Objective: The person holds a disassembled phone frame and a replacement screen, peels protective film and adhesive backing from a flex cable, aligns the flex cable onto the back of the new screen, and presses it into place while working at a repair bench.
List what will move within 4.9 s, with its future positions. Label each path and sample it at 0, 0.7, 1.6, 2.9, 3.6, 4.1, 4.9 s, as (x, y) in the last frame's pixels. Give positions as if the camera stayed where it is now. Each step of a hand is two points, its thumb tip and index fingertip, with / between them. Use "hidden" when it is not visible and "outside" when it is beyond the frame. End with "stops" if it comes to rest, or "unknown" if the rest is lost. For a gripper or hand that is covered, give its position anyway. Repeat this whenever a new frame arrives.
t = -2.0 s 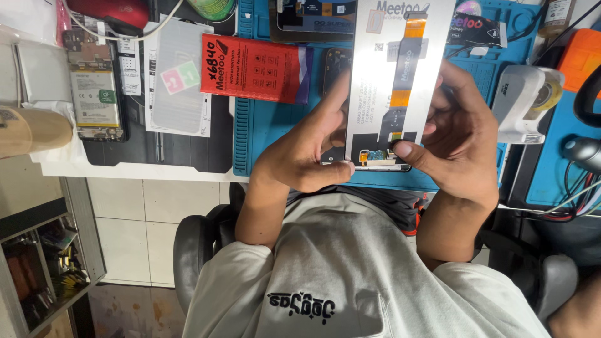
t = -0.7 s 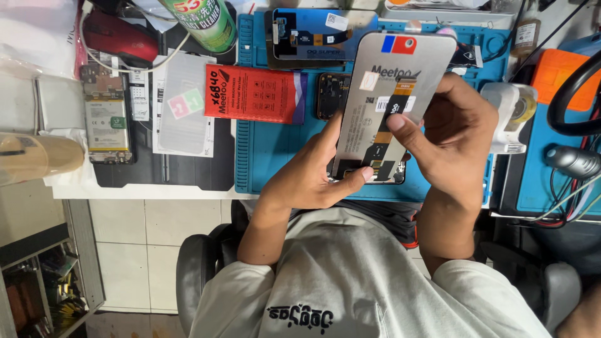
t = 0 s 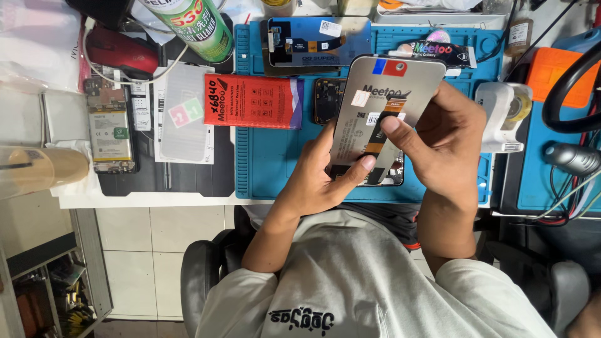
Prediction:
silver-backed replacement phone screen with flex cable: (380, 120) (380, 125) (370, 115) (362, 115) (361, 107) (356, 110) (355, 95)
left hand: (372, 161)/(364, 117) (374, 169)/(369, 126) (368, 152)/(361, 125) (361, 159)/(352, 109) (354, 153)/(346, 110) (358, 145)/(349, 110) (369, 153)/(344, 89)
right hand: (386, 122)/(395, 92) (404, 103)/(401, 89) (380, 104)/(383, 92) (386, 99)/(380, 84) (384, 118)/(396, 77) (368, 124)/(383, 82) (402, 165)/(405, 105)

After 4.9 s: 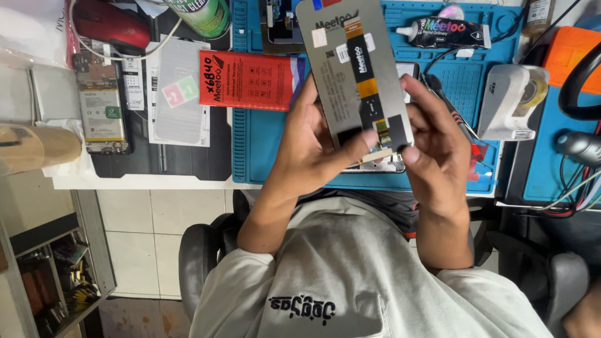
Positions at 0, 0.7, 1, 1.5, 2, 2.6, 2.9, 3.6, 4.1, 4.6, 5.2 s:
silver-backed replacement phone screen with flex cable: (359, 77) (372, 94) (365, 90) (349, 88) (345, 94) (343, 92) (352, 87) (364, 92) (389, 126) (382, 124) (379, 128)
left hand: (371, 139)/(347, 70) (379, 191)/(342, 68) (379, 180)/(329, 73) (375, 169)/(326, 83) (377, 175)/(341, 108) (375, 171)/(337, 108) (371, 144)/(346, 93) (372, 147)/(351, 90) (379, 160)/(369, 128) (376, 154)/(365, 138) (373, 155)/(363, 137)
right hand: (405, 152)/(411, 88) (396, 186)/(434, 100) (401, 176)/(433, 93) (400, 162)/(421, 93) (399, 159)/(410, 95) (388, 155)/(399, 97) (377, 163)/(390, 114) (384, 166)/(385, 127) (424, 109)/(449, 75) (395, 96)/(434, 74) (400, 94)/(420, 88)

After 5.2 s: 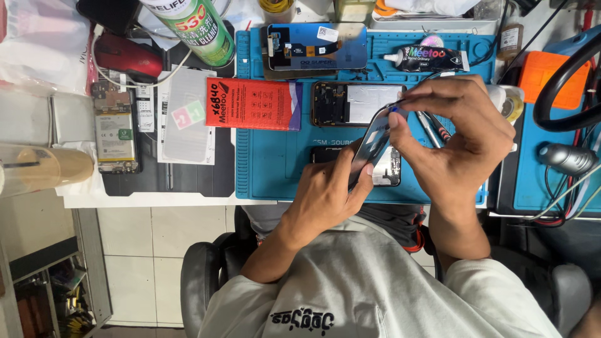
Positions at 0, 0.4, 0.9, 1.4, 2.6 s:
silver-backed replacement phone screen with flex cable: (373, 143) (373, 137) (367, 137) (367, 134) (358, 141)
left hand: (370, 169)/(359, 152) (365, 166)/(359, 143) (369, 164)/(361, 144) (369, 159)/(358, 136) (360, 153)/(359, 122)
right hand: (391, 111)/(407, 105) (389, 114)/(402, 104) (388, 104)/(392, 105) (387, 99)/(394, 103) (369, 125)/(381, 120)

